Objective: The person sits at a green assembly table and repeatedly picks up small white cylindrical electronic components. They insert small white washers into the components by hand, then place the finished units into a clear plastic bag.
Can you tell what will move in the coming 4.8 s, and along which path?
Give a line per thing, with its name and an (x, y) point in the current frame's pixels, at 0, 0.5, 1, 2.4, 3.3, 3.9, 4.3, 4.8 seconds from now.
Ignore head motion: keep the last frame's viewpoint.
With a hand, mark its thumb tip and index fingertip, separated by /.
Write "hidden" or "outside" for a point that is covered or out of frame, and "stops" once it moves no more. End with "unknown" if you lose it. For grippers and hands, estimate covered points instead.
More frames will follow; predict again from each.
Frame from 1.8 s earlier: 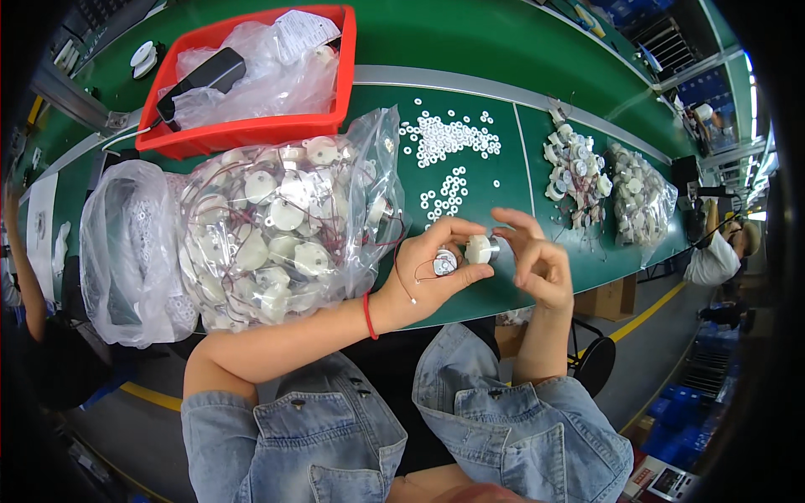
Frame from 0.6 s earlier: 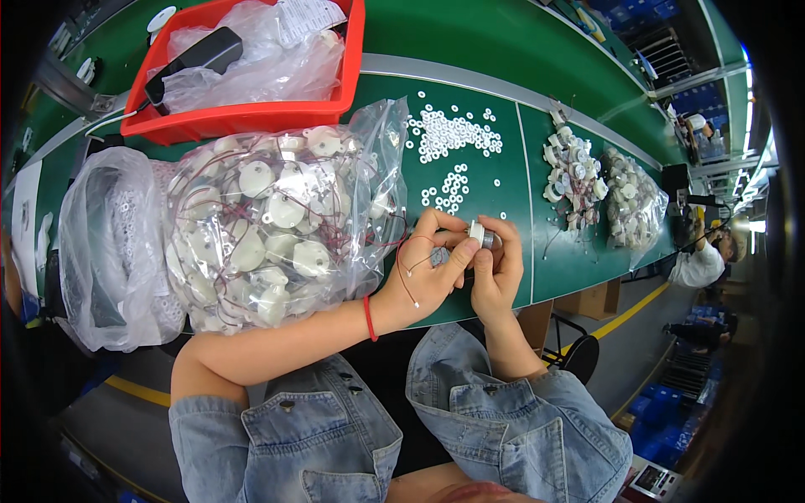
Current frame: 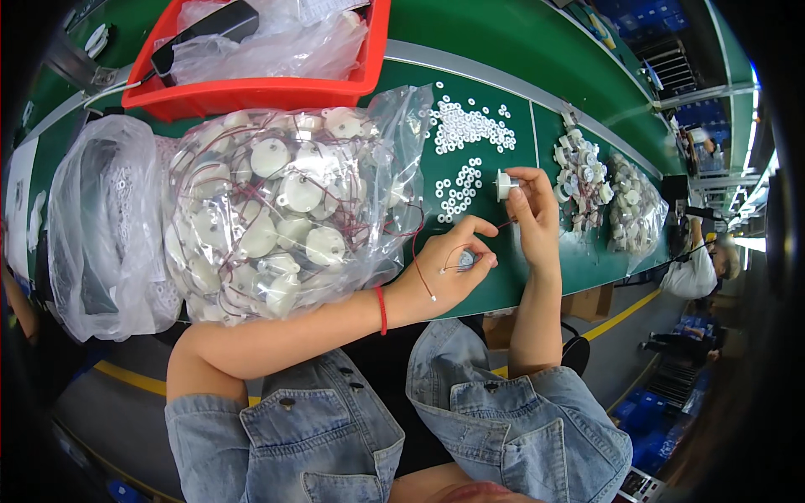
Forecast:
white round motor with wires: (507, 186) (504, 192) (501, 185) (487, 181) (542, 204) (561, 194) hidden hidden
white round motor with wires: (464, 260) (470, 264) (471, 265) (478, 265) (461, 261) (467, 250) (477, 240) (496, 259)
left hand: (489, 259)/(493, 232) (494, 264)/(497, 243) (496, 264)/(497, 243) (498, 263)/(498, 252) (489, 261)/(492, 251) (478, 270)/(482, 234) (491, 257)/(495, 214) (503, 274)/(519, 229)
right hand: (511, 188)/(508, 175) (508, 198)/(507, 177) (504, 188)/(502, 174) (486, 187)/(495, 173) (567, 192)/(544, 194) (556, 198)/(566, 185) (522, 237)/(521, 224) (512, 261)/(489, 226)

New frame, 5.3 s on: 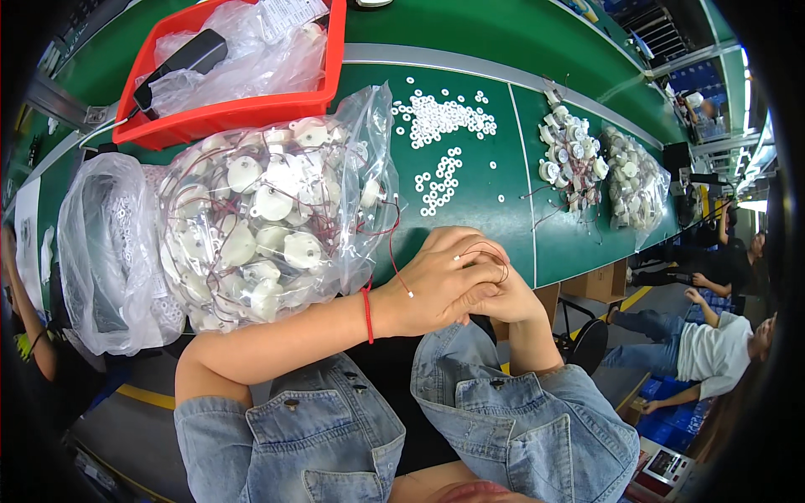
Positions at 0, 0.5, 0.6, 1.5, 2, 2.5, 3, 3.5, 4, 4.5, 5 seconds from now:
white round motor with wires: (488, 237) (491, 229) (499, 221) (475, 197) (470, 204) (479, 202) (480, 192) (481, 190) (480, 188) (475, 191) (464, 187)
left hand: (493, 290)/(497, 282) (489, 328)/(500, 317) (490, 326)/(505, 313) (496, 298)/(502, 282) (500, 298)/(500, 283) (502, 299)/(498, 285) (504, 296)/(498, 282) (506, 292)/(498, 281) stops
right hand: (458, 303)/(447, 271) (481, 239)/(495, 222) (488, 229)/(501, 212) (479, 202)/(481, 187) (473, 210)/(471, 191) (475, 205)/(483, 189) (476, 195)/(485, 179) (476, 195)/(485, 179) (474, 193)/(484, 179) (476, 192)/(485, 182) (475, 193)/(473, 180)

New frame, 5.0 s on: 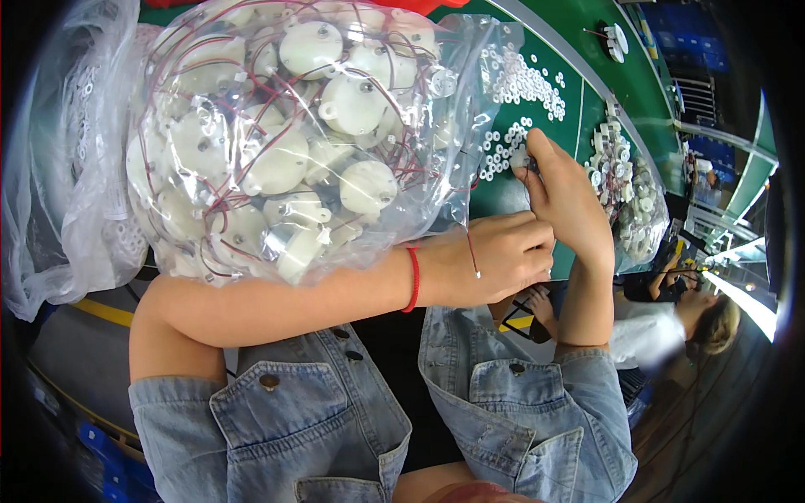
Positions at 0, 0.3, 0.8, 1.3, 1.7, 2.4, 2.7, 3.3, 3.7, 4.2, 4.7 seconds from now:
white round motor with wires: (523, 161) (524, 161) (577, 208) (647, 199) (626, 171) hidden hidden hidden hidden hidden hidden
white round motor with wires: (450, 133) (450, 133) (450, 133) (450, 133) (450, 133) (450, 133) (454, 133) (666, 251) (557, 217) (551, 192) (524, 185)
left hand: (536, 282)/(537, 269) (529, 280)/(535, 269) (518, 269)/(553, 268) (498, 259)/(525, 266) (488, 261)/(510, 270) (495, 276)/(507, 275) (496, 277)/(505, 274) (495, 272)/(509, 272) (513, 258)/(523, 251) (502, 275)/(512, 269) (492, 280)/(505, 274)
right hand: (531, 171)/(536, 159) (528, 173)/(538, 163) (599, 226)/(582, 193) (645, 197)/(647, 198) (628, 165)/(629, 166) (643, 150)/(644, 146) (455, 154)/(471, 117) (651, 274)/(643, 215) (546, 221)/(561, 201) (557, 188)/(553, 174) (511, 196)/(530, 177)

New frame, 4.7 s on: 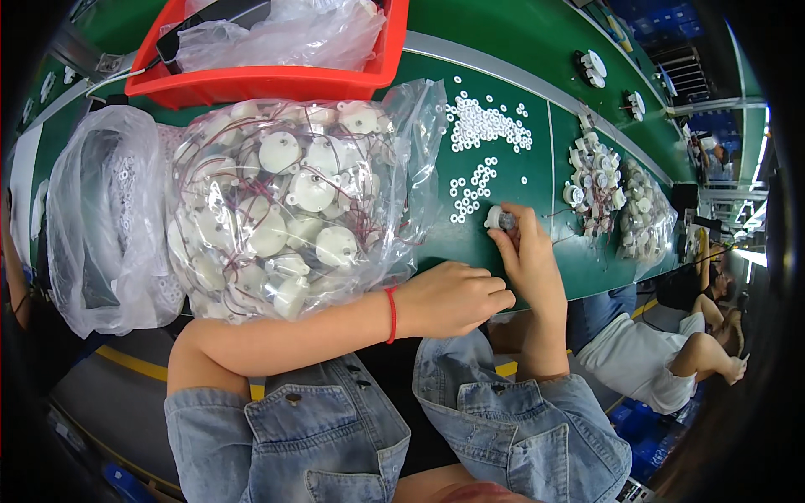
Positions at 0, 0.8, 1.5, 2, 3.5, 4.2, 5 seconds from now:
white round motor with wires: (499, 219) (502, 209) (492, 208) (497, 208) (490, 203) (478, 197) (506, 195)
right hand: (493, 231)/(507, 209) (506, 212)/(507, 195) (493, 222)/(506, 198) (501, 202)/(506, 201) (494, 201)/(506, 197) (484, 203)/(496, 196) (511, 190)/(518, 186)

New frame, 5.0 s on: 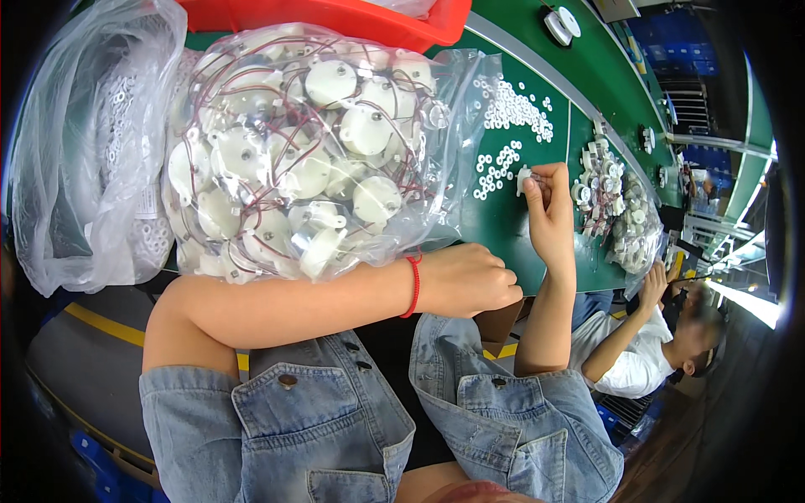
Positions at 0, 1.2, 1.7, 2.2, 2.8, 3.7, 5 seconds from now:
white round motor with wires: (527, 181) (519, 170) (541, 181) (572, 234) (624, 186) hidden hidden
left hand: (487, 295)/(491, 292) (482, 302)/(486, 300) (484, 295)/(489, 292) (477, 294)/(490, 290) (479, 290)/(491, 287) (482, 295)/(490, 288) (519, 239)/(522, 224)
right hand: (528, 178)/(535, 176) (522, 180)/(528, 167) (550, 185)/(549, 183) (602, 235)/(580, 223) (620, 178)/(622, 184) (422, 128)/(447, 100) (525, 254)/(523, 241)

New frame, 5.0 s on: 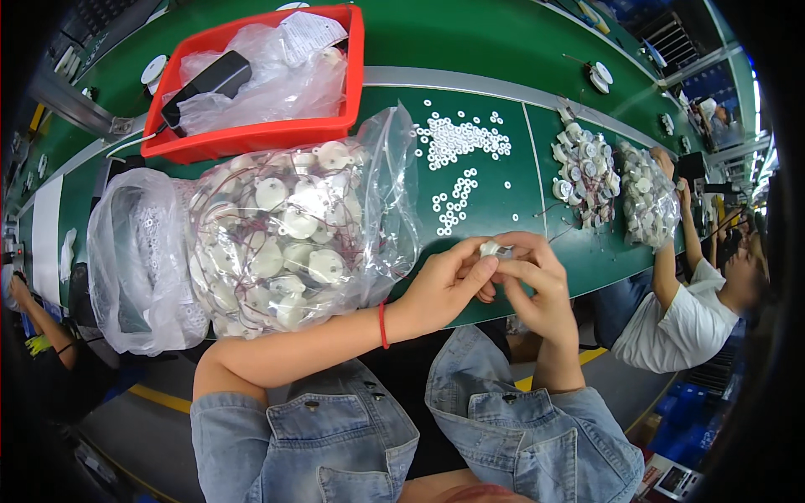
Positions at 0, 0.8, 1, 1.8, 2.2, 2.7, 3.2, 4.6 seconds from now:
white round motor with wires: (494, 251) (495, 246) (536, 226) (528, 216) (533, 219) (533, 214) (534, 217) (526, 183)
left hand: (490, 261)/(499, 244) (483, 269)/(494, 248) (492, 276)/(508, 252) (529, 277)/(529, 273) (529, 272)/(526, 271) (533, 272)/(528, 272) (533, 271)/(528, 271) (528, 235)/(531, 231)
right hand: (508, 272)/(495, 261) (496, 250)/(496, 235) (542, 226)/(538, 217) (531, 225)/(532, 215) (531, 225)/(537, 212) (537, 219)/(533, 206) (539, 219)/(534, 207) (531, 187)/(525, 173)

